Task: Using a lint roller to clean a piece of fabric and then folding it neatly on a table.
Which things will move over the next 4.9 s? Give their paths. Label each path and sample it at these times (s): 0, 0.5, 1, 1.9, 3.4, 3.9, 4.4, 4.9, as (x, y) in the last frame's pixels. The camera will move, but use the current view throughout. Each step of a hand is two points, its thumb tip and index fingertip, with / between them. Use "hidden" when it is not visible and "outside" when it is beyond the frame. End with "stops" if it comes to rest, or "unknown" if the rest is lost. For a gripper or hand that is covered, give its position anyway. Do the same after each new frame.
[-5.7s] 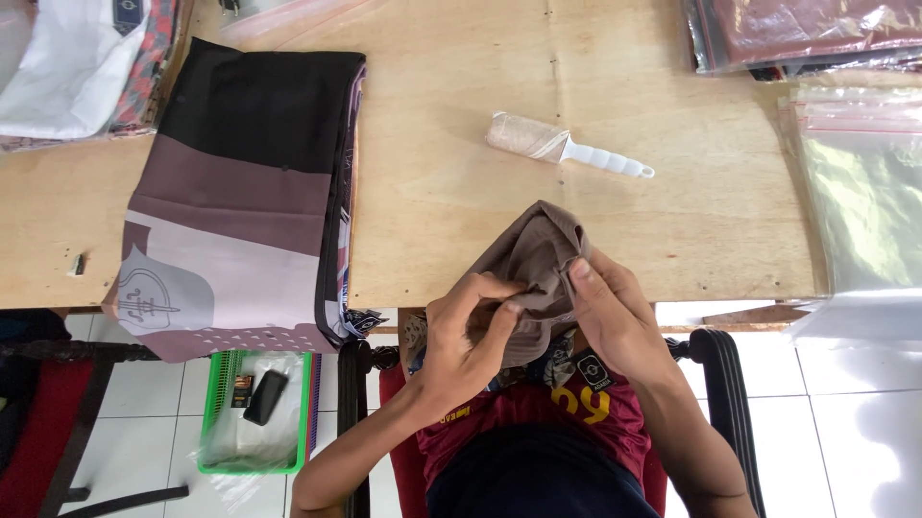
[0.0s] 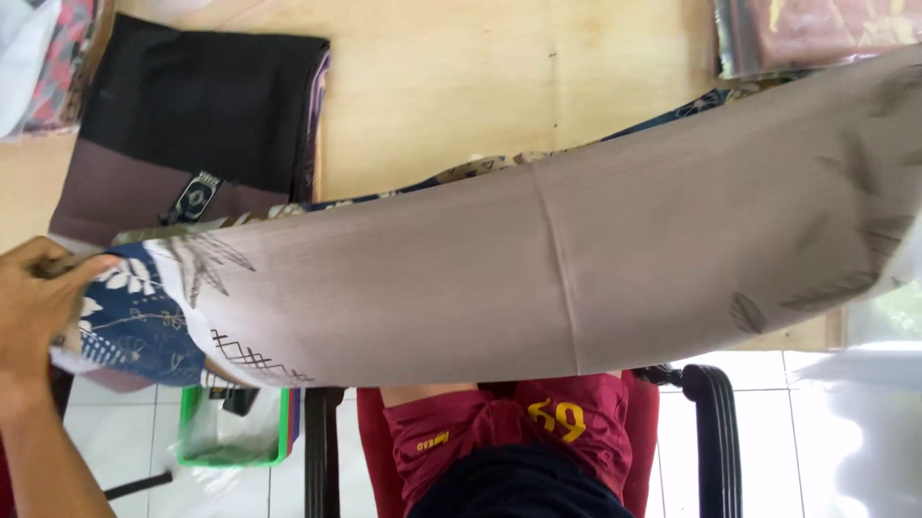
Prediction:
taupe and navy patterned scarf: (526, 266) (520, 306) (522, 298) (532, 285) (537, 332) (534, 320) (533, 299) (528, 288)
lint roller with white handle: hidden hidden hidden hidden (533, 235) (530, 117) (554, 60) (554, 60)
left hand: (116, 259)/(73, 283) (133, 280)/(147, 275) (121, 266)/(101, 293) (400, 217)/(382, 206) (368, 294)/(385, 311) (370, 273)/(390, 296) (384, 226)/(370, 210) (268, 311)/(227, 243)

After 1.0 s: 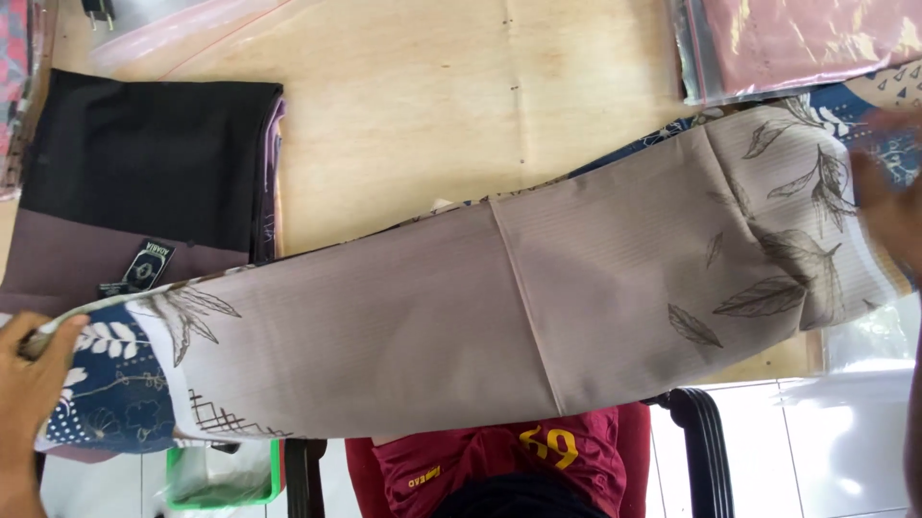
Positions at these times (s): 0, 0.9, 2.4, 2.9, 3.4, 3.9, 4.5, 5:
taupe and navy patterned scarf: (504, 309) (508, 306) (510, 364) (507, 350) (509, 323) (505, 306) (504, 305) (518, 317)
lint roller with white handle: hidden hidden (503, 258) (491, 140) (511, 80) stops
left hand: (82, 315)/(63, 344) (368, 247)/(348, 238) (334, 339)/(355, 352) (336, 314)/(359, 334) (351, 260)/(334, 245) (239, 352)/(190, 286) (221, 356)/(162, 369) (184, 336)/(150, 318)
right hand: (856, 145)/(868, 123) (791, 286)/(791, 262) (539, 274)/(547, 263) (507, 159)/(522, 145) (598, 106)/(595, 86) (705, 161)/(660, 110) (791, 229)/(790, 197) (850, 137)/(841, 145)

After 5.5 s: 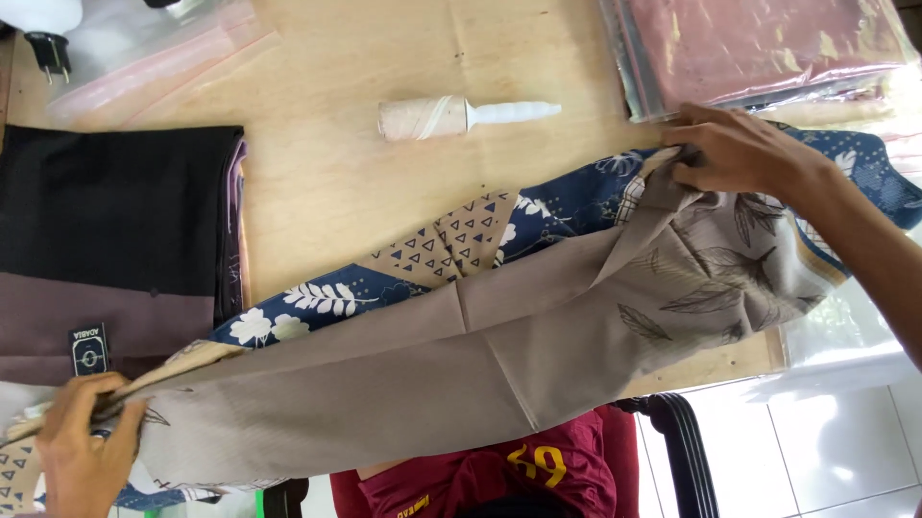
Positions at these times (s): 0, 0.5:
left hand: (140, 400)/(121, 388) (143, 376)/(102, 353)
right hand: (675, 172)/(650, 132) (723, 97)/(727, 61)

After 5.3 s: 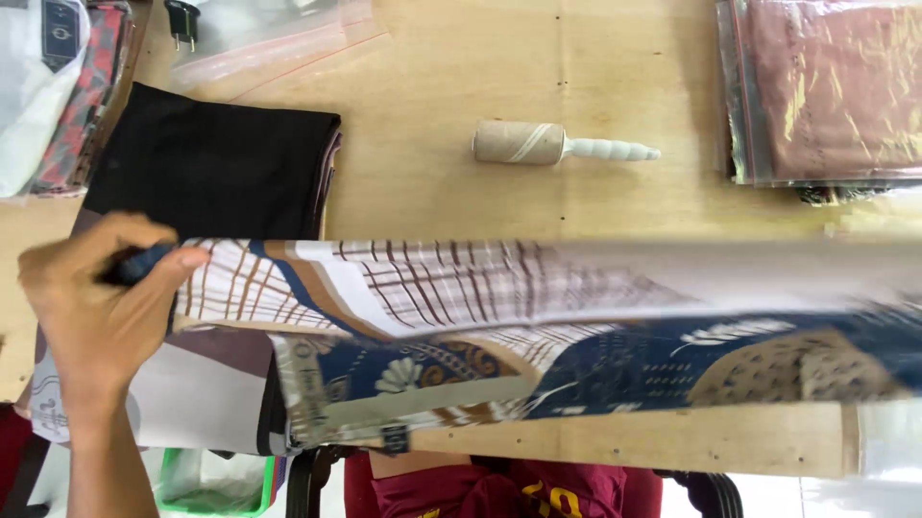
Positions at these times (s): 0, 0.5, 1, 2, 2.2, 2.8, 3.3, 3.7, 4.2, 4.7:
taupe and navy patterned scarf: (619, 328) (704, 358) (662, 333) (653, 310) (668, 303) (709, 291) (715, 309) (678, 304) (639, 300) (600, 294)
lint roller with white handle: (558, 145) (558, 145) (558, 145) (558, 145) (558, 145) (558, 145) (558, 145) (558, 145) (537, 72) (334, 147)
left hand: (213, 245)/(172, 251) (421, 190)/(389, 183) (406, 369)/(368, 295) (345, 207)/(345, 196) (322, 156)/(314, 148) (370, 288)/(371, 206) (379, 281)/(341, 200) (385, 271)/(336, 222) (373, 308)/(386, 242) (403, 282)/(442, 252)

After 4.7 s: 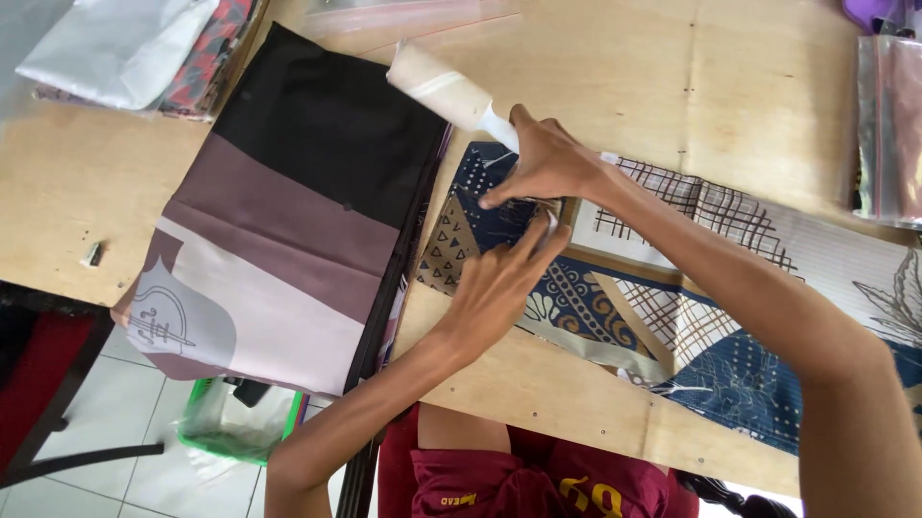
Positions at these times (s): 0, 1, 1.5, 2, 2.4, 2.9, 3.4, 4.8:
taupe and navy patterned scarf: (699, 302) (681, 289) (721, 292) (810, 320) (766, 325) (739, 335) (774, 372) (748, 332)
lint roller with white handle: (480, 112) (482, 37) (495, 27) (793, 166) outside outside (709, 193) (598, 230)
left hand: (515, 255)/(565, 232) (453, 258)/(446, 206) (472, 236)/(437, 187) (462, 207)/(451, 198) (480, 178)/(455, 178) (424, 208)/(404, 156) (464, 310)/(449, 242) (426, 288)/(410, 223)
right hand: (484, 214)/(506, 144) (527, 90)/(526, 78) (477, 86)/(530, 49) (785, 188)/(803, 181) outside outside (687, 211)/(691, 196) (591, 257)/(584, 226)

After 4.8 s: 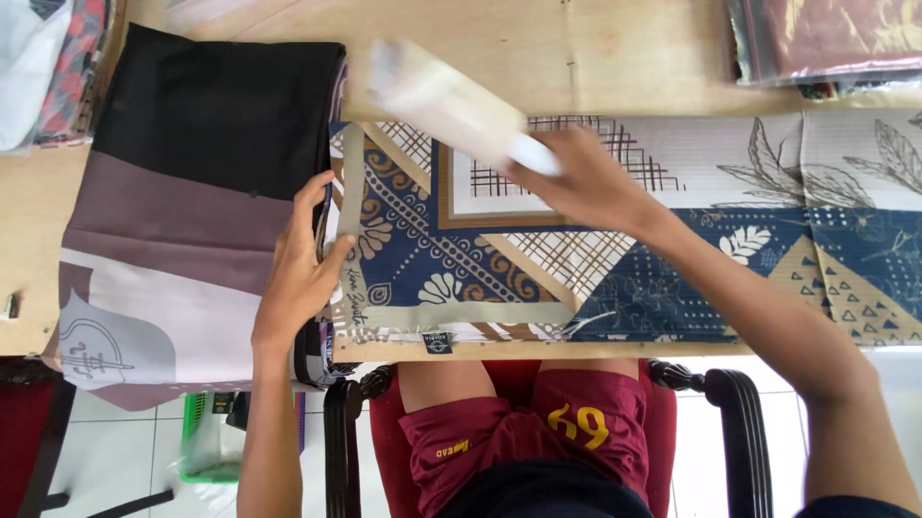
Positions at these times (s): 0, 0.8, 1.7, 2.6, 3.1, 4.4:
lint roller with white handle: (501, 137) (694, 329) (639, 351) (465, 341) (473, 332) (433, 213)
left hand: (353, 230)/(328, 174) (439, 349)/(463, 311) (435, 362)/(435, 330) (426, 311)/(394, 245) stops
right hand: (506, 171)/(498, 149) (676, 358)/(700, 362) (627, 400)/(616, 377) (462, 392)/(457, 391) (469, 385)/(457, 374) (469, 220)/(450, 206)

